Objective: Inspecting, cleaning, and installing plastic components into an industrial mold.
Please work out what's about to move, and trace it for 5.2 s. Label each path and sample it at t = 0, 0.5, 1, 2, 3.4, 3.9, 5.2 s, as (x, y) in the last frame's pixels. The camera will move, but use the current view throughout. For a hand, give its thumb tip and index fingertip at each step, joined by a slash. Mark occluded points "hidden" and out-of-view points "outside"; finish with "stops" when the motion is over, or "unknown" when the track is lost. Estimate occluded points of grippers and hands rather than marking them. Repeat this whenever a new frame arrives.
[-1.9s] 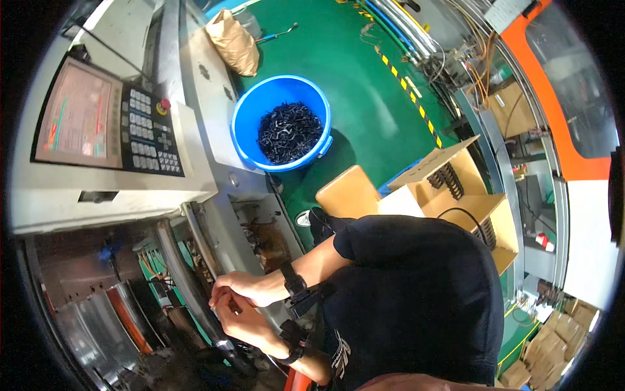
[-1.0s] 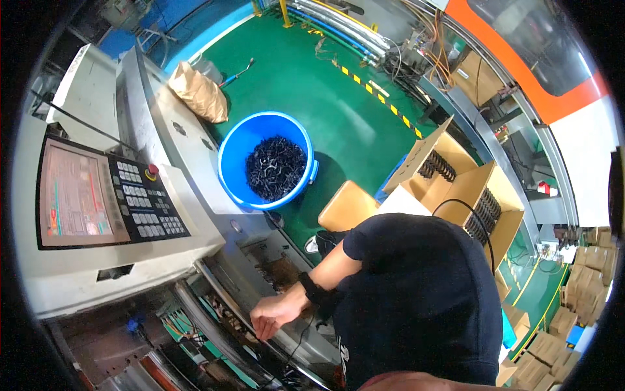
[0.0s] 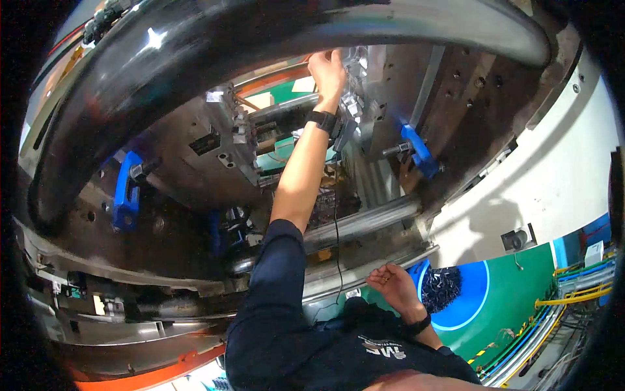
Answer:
small brass inserts (handful): (384, 279) (385, 275) (383, 276) hidden (390, 234) (393, 248) hidden
small metal insert: hidden hidden hidden hidden (337, 70) (345, 45) hidden
left hand: (335, 46)/(333, 47) (331, 39)/(329, 40) (341, 39)/(344, 39) (388, 239)/(392, 232) (340, 79)/(338, 78) (342, 46)/(342, 48) (387, 245)/(393, 239)
right hand: (390, 265)/(382, 271) (391, 259)/(384, 265) (390, 262)/(381, 268) (402, 209)/(379, 206) (408, 215)/(387, 217) (410, 228)/(390, 233) (404, 215)/(384, 216)

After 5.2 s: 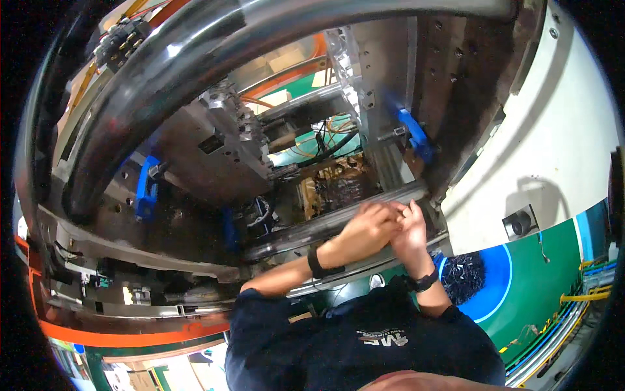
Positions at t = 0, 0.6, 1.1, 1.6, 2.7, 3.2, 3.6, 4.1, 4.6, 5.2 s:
small brass inserts (handful): hidden hidden (391, 228) hidden hidden hidden hidden hidden hidden (416, 239)
small metal insert: hidden hidden (340, 87) hidden hidden (338, 70) (337, 66) (336, 62) hidden hidden
left hand: (392, 231)/(397, 225) (383, 225)/(383, 220) (337, 89)/(337, 89) (322, 71)/(318, 68) (327, 79)/(322, 81) (337, 70)/(335, 69) (337, 65)/(335, 65) (336, 62)/(334, 63) (334, 78)/(339, 64) (369, 190)/(386, 189)
right hand: (413, 202)/(392, 203) (393, 197)/(374, 200) (403, 207)/(388, 212) (453, 254)/(442, 263) (503, 225)/(506, 213) (487, 264)/(481, 259) (478, 261)/(472, 257) (475, 262)/(469, 259) (464, 261)/(460, 259) (436, 215)/(414, 217)

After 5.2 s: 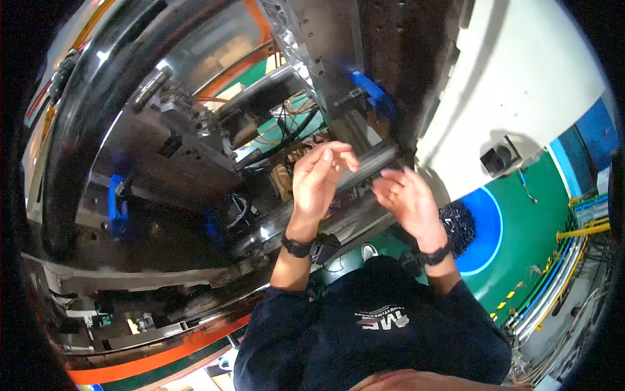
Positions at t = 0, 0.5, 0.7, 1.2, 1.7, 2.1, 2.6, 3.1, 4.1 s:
small metal insert: hidden hidden (362, 178) (356, 173) (304, 104) (285, 52) (292, 49) (290, 47) hidden
left hand: (332, 154)/(350, 151) (364, 181)/(360, 176) (361, 181)/(357, 176) (356, 177)/(350, 173) (302, 107)/(300, 105) (287, 54)/(284, 56) (290, 48)/(291, 50) (289, 48)/(288, 51) (301, 202)/(304, 199)
right hand: (409, 170)/(387, 176) (385, 154)/(357, 152) (377, 159)/(357, 152) (361, 159)/(352, 146) (384, 155)/(372, 150) (401, 175)/(390, 170) (405, 176)/(395, 171) (405, 176)/(397, 172) (367, 213)/(356, 208)

